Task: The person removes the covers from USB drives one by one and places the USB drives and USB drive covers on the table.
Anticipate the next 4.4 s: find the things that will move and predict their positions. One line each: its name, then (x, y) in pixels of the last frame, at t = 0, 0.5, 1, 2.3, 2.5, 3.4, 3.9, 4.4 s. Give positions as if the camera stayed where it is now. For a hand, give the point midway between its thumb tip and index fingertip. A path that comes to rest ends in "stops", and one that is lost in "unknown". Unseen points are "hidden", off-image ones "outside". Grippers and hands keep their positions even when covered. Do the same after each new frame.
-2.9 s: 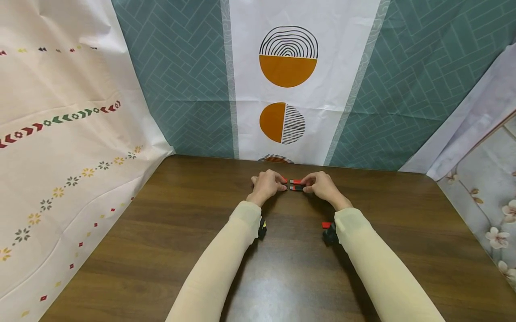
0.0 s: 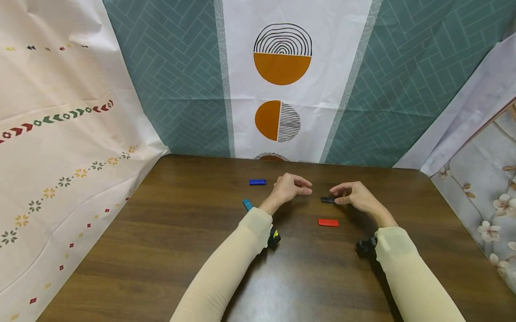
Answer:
dark gray USB drive: (329, 199) (329, 199) (329, 200) (318, 190) (315, 190) (297, 188) (290, 186) (286, 186)
dark gray USB cap: (322, 199) (322, 199) (322, 199) (311, 189) (308, 188) (290, 187) (283, 185) (279, 185)
left hand: (309, 188) (311, 189) (311, 190) (301, 187) (299, 186) (286, 186) (281, 186) (279, 187)
right hand: (331, 197) (331, 199) (329, 201) (318, 192) (315, 191) (299, 189) (290, 188) (285, 188)

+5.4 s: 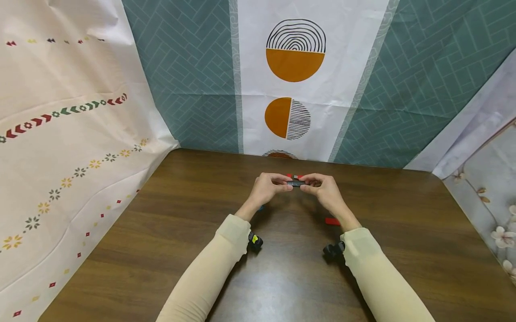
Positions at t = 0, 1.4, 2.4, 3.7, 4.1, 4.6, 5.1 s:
dark gray USB drive: (296, 182) (298, 185) (303, 183) (303, 186) (302, 188) stops

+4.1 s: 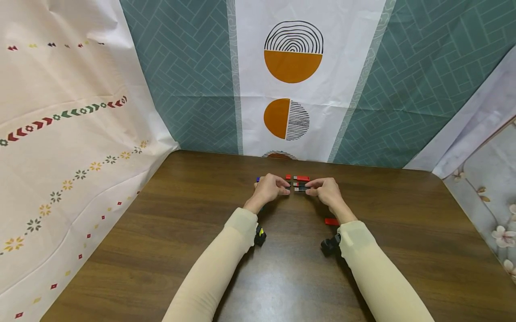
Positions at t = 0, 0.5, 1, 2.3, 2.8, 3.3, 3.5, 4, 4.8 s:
left hand: (288, 189) (287, 192) (288, 192) (288, 190) (290, 191) (296, 194) (300, 196) (309, 201) (317, 210)
right hand: (305, 188) (304, 190) (303, 193) (303, 190) (304, 192) (310, 197) (314, 199) (322, 207) (334, 220)

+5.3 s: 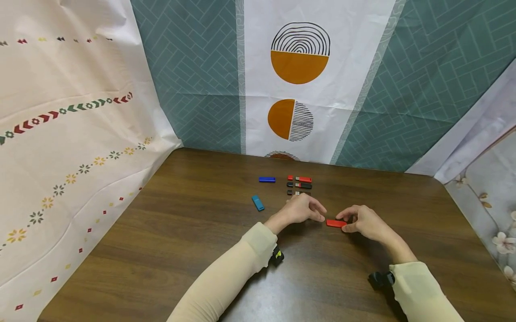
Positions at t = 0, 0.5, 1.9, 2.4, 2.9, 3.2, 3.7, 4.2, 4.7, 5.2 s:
red USB drive: (338, 224) (337, 223) (318, 205) (308, 197) (301, 193) (300, 192) (299, 186) (300, 186) (303, 187) (308, 184)
red USB cap: (329, 223) (328, 222) (309, 202) (299, 194) (292, 191) (292, 190) (290, 185) (290, 185) (293, 186) (290, 183)
left hand: (323, 216) (322, 217) (306, 200) (298, 195) (294, 193) (293, 192) (291, 187) stops
right hand: (337, 226) (337, 227) (316, 206) (307, 199) (301, 195) (300, 194) (298, 187) (298, 188) (303, 187) (309, 186)

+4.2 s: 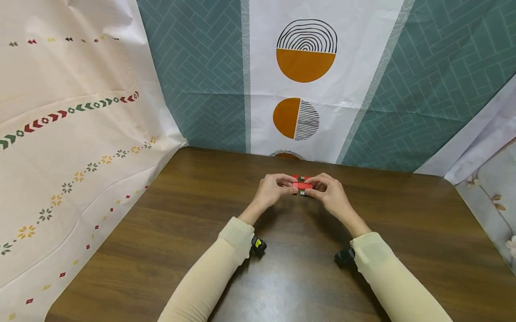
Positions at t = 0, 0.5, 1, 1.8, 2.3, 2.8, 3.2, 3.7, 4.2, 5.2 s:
red USB drive: (305, 186) (308, 187) (314, 184) (324, 181) (332, 180) (339, 179) stops
red USB cap: (295, 185) (298, 186) (295, 182) (302, 178) (310, 176) (318, 176) (324, 175) (325, 176) (327, 176) (327, 182)
left hand: (296, 186) (298, 186) (295, 183) (303, 179) (311, 176) (319, 177) (323, 175) (325, 176) (327, 176) (327, 181)
right hand: (303, 188) (308, 187) (314, 186) (324, 183) (333, 181) (339, 180) stops

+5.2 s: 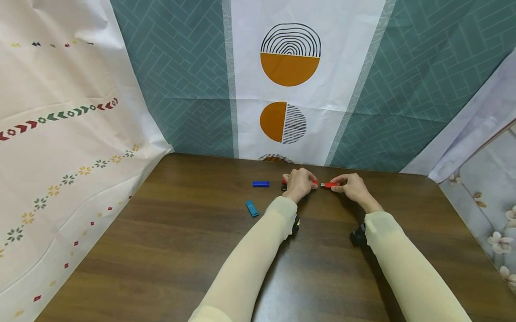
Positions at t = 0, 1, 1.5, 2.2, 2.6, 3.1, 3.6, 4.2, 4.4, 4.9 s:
left hand: (316, 184) (315, 185) (313, 178) (300, 175) (292, 175) (275, 174) (261, 178) (257, 181) stops
right hand: (329, 185) (330, 186) (328, 179) (316, 175) (310, 175) (302, 177) (294, 177) (289, 179) (288, 180) (283, 181)

